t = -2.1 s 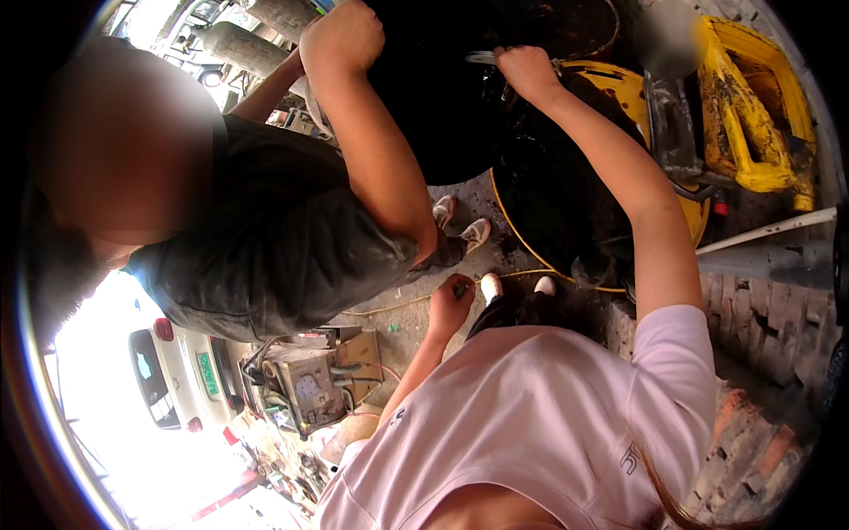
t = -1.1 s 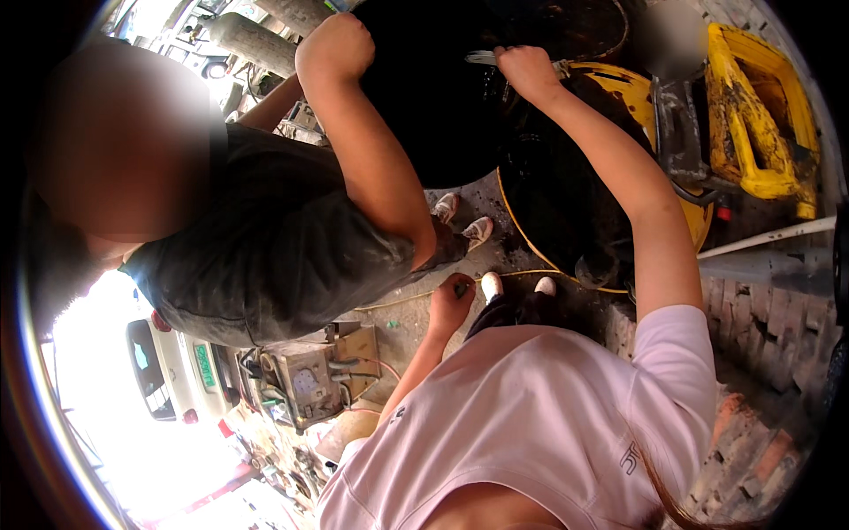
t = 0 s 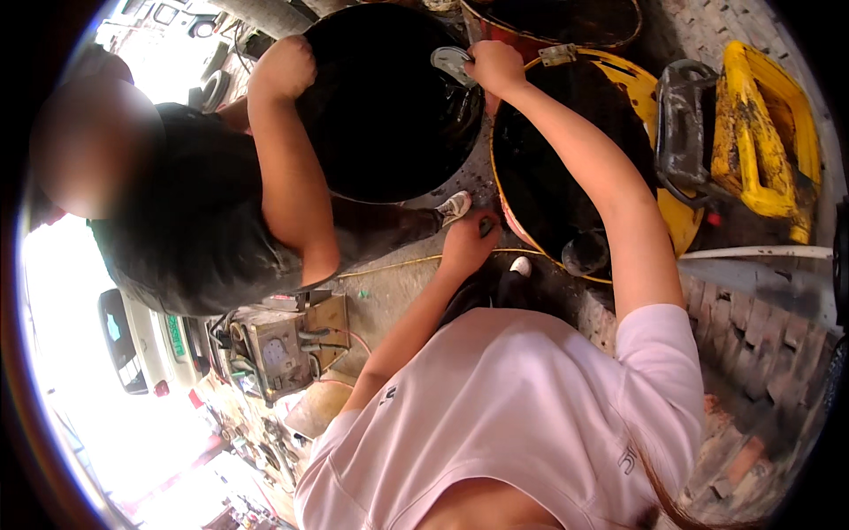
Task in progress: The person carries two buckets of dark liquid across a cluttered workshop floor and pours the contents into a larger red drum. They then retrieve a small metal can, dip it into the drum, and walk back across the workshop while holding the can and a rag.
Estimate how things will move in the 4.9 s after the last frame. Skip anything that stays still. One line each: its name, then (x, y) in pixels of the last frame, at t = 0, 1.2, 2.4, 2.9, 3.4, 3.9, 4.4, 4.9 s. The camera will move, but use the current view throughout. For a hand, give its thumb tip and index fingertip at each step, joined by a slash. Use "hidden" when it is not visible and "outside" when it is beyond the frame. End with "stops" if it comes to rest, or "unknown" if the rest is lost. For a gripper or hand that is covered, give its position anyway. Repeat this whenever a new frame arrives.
small round metal can lid: (454, 64) (601, 108) (546, 125) (559, 120) (562, 127) (573, 132) (577, 131) (584, 129)
blue-grey rag: (486, 227) hidden hidden (550, 103) (513, 160) (511, 195) (430, 265) (367, 262)
left hand: (496, 229)/(494, 222) (514, 127)/(502, 127) (525, 111)/(513, 102) (554, 111)/(546, 99) (569, 157)/(566, 154) (568, 193)/(564, 162) (440, 262)/(426, 246) (373, 266)/(366, 252)
right hand: (471, 64)/(476, 59) (613, 121)/(608, 124) (555, 130)/(559, 135) (573, 126)/(571, 132) (577, 143)/(573, 145) (593, 145)/(587, 145) (599, 143)/(590, 145) (601, 152)/(592, 150)

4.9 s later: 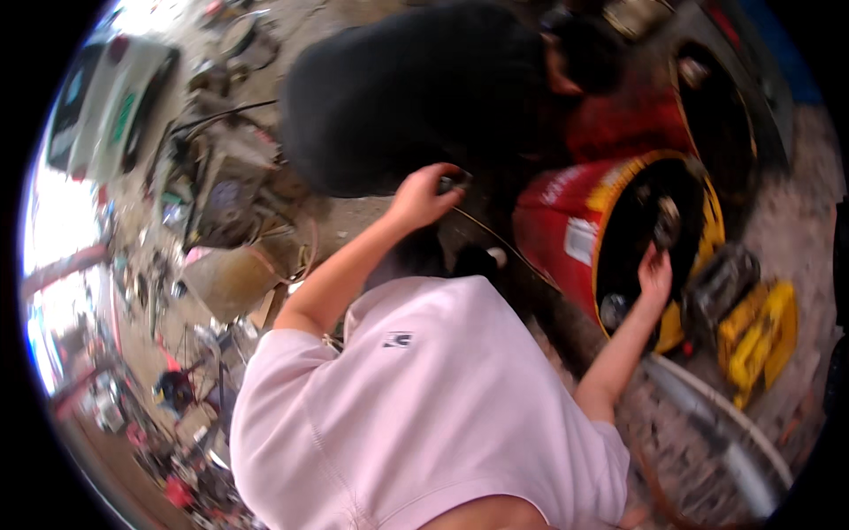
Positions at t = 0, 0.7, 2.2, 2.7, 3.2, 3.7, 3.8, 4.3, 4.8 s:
blue-grey rag: (450, 183) (357, 183) (392, 169) (375, 163) (328, 160) (212, 67) (219, 65) (233, 67) (237, 63)
left hand: (456, 193)/(455, 173) (368, 193)/(374, 179) (398, 186)/(412, 159) (387, 179)/(401, 161) (330, 121)/(359, 120) (170, 51)/(211, 13) (175, 50)/(219, 12) (193, 47)/(234, 15) (201, 39)/(242, 9)
right hand: (664, 249)/(658, 241) (663, 250)/(659, 238) (651, 248)/(647, 240) (650, 241)/(647, 229) (653, 247)/(650, 236) (647, 243)/(643, 234) stops

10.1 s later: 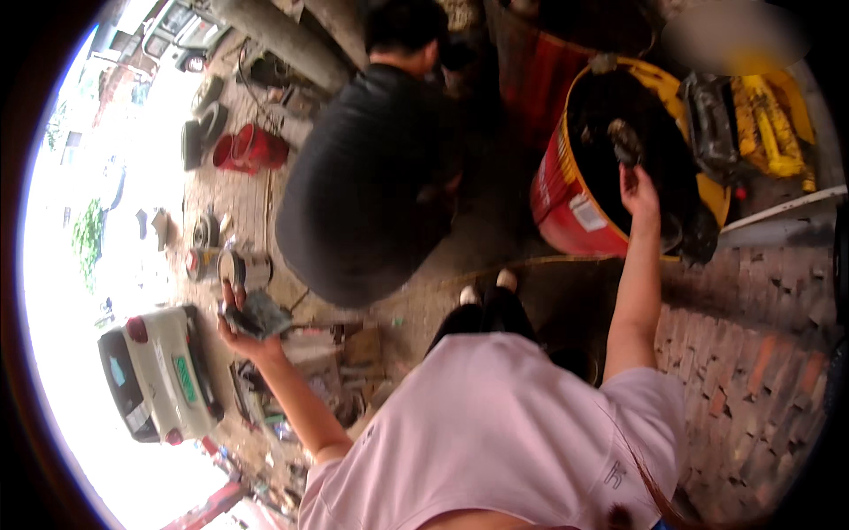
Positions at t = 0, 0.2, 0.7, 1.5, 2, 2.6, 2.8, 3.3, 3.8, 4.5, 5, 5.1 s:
small round metal can lid: (625, 144) (625, 143) (625, 142) (627, 137) (629, 131) (630, 135) (595, 131) (399, 117) (297, 121) (207, 167) (174, 168) (169, 171)
blue-grey rag: (257, 317) (262, 313) (262, 308) (280, 321) (307, 321) (311, 304) (309, 319) (285, 370) (234, 361) (197, 331) (165, 288) (160, 278)
left hand: (219, 317)/(226, 283) (224, 314)/(231, 281) (224, 308)/(233, 276) (243, 323)/(250, 288) (270, 320)/(279, 291) (281, 296)/(292, 277) (284, 315)/(292, 298) (264, 374)/(267, 358) (222, 370)/(222, 358) (189, 341)/(192, 335) (157, 299)/(160, 296) (155, 289)/(156, 284)
right hand: (636, 164)/(629, 162) (635, 162)/(629, 161) (635, 160)/(629, 160) (640, 156)/(632, 155) (641, 150)/(632, 149) (641, 157)/(630, 154) (611, 151)/(600, 150) (416, 124)/(410, 128) (307, 119)/(306, 124) (211, 163)/(210, 166) (178, 164)/(177, 167) (172, 168)/(171, 170)

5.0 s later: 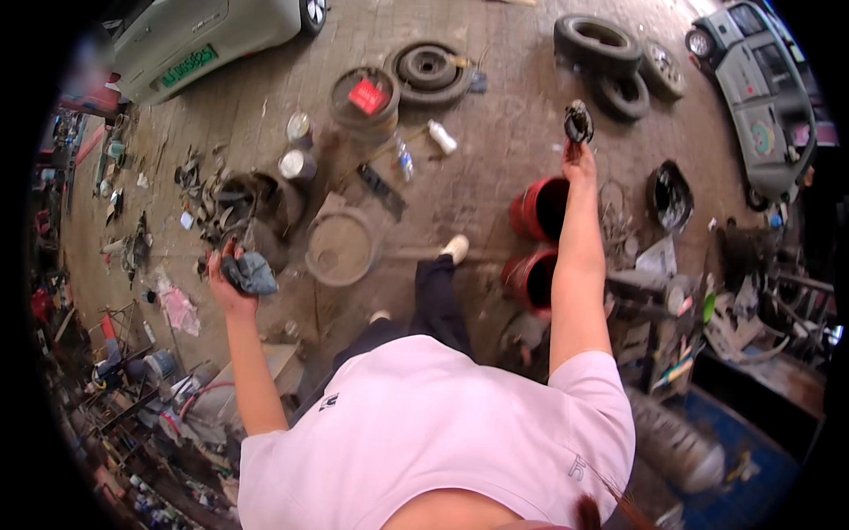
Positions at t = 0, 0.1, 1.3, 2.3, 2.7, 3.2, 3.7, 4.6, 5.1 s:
small round metal can lid: (578, 126) (575, 94) outside outside outside outside outside outside outside
blue-grey rag: (249, 274) (263, 259) outside outside outside outside outside outside outside
left hand: (212, 257)/(224, 240) (230, 247)/(243, 230) outside outside outside outside outside outside outside
right hand: (581, 142)/(576, 138) (580, 105)/(575, 102) outside outside outside outside outside outside outside

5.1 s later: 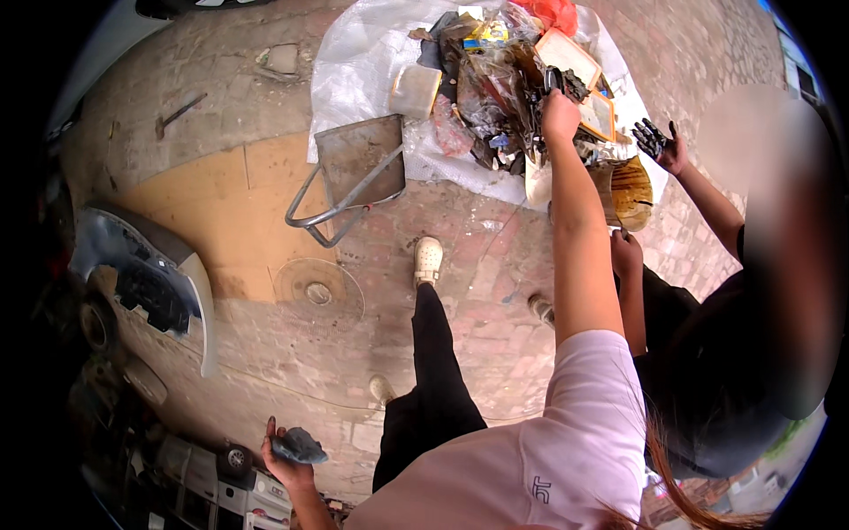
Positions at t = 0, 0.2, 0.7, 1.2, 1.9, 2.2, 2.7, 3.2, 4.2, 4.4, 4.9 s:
small round metal can lid: (553, 82) (565, 85) (572, 134) (515, 291) (223, 347) (143, 381) (125, 400) (87, 363) hidden hidden hidden
blue-grey rag: (299, 447) (301, 453) (314, 480) (326, 511) (270, 508) (238, 499) (196, 476) (134, 429) (70, 354) (59, 333) (53, 325)
left hand: (266, 439)/(271, 419) (269, 448)/(272, 427) (285, 482)/(284, 461) (317, 521)/(311, 511) (270, 514)/(263, 508) (239, 506)/(233, 499) (198, 483)/(194, 476) (136, 433)/(133, 430) (70, 358)/(69, 355) (60, 337)/(59, 334) (54, 329)/(53, 328)
right hand: (549, 98)/(553, 102) (554, 98)/(563, 104) (570, 152)/(567, 150) (516, 303)/(509, 297) (238, 355)/(231, 348) (153, 386)/(153, 384) (128, 399)/(129, 400) (86, 362)/(87, 363) unknown

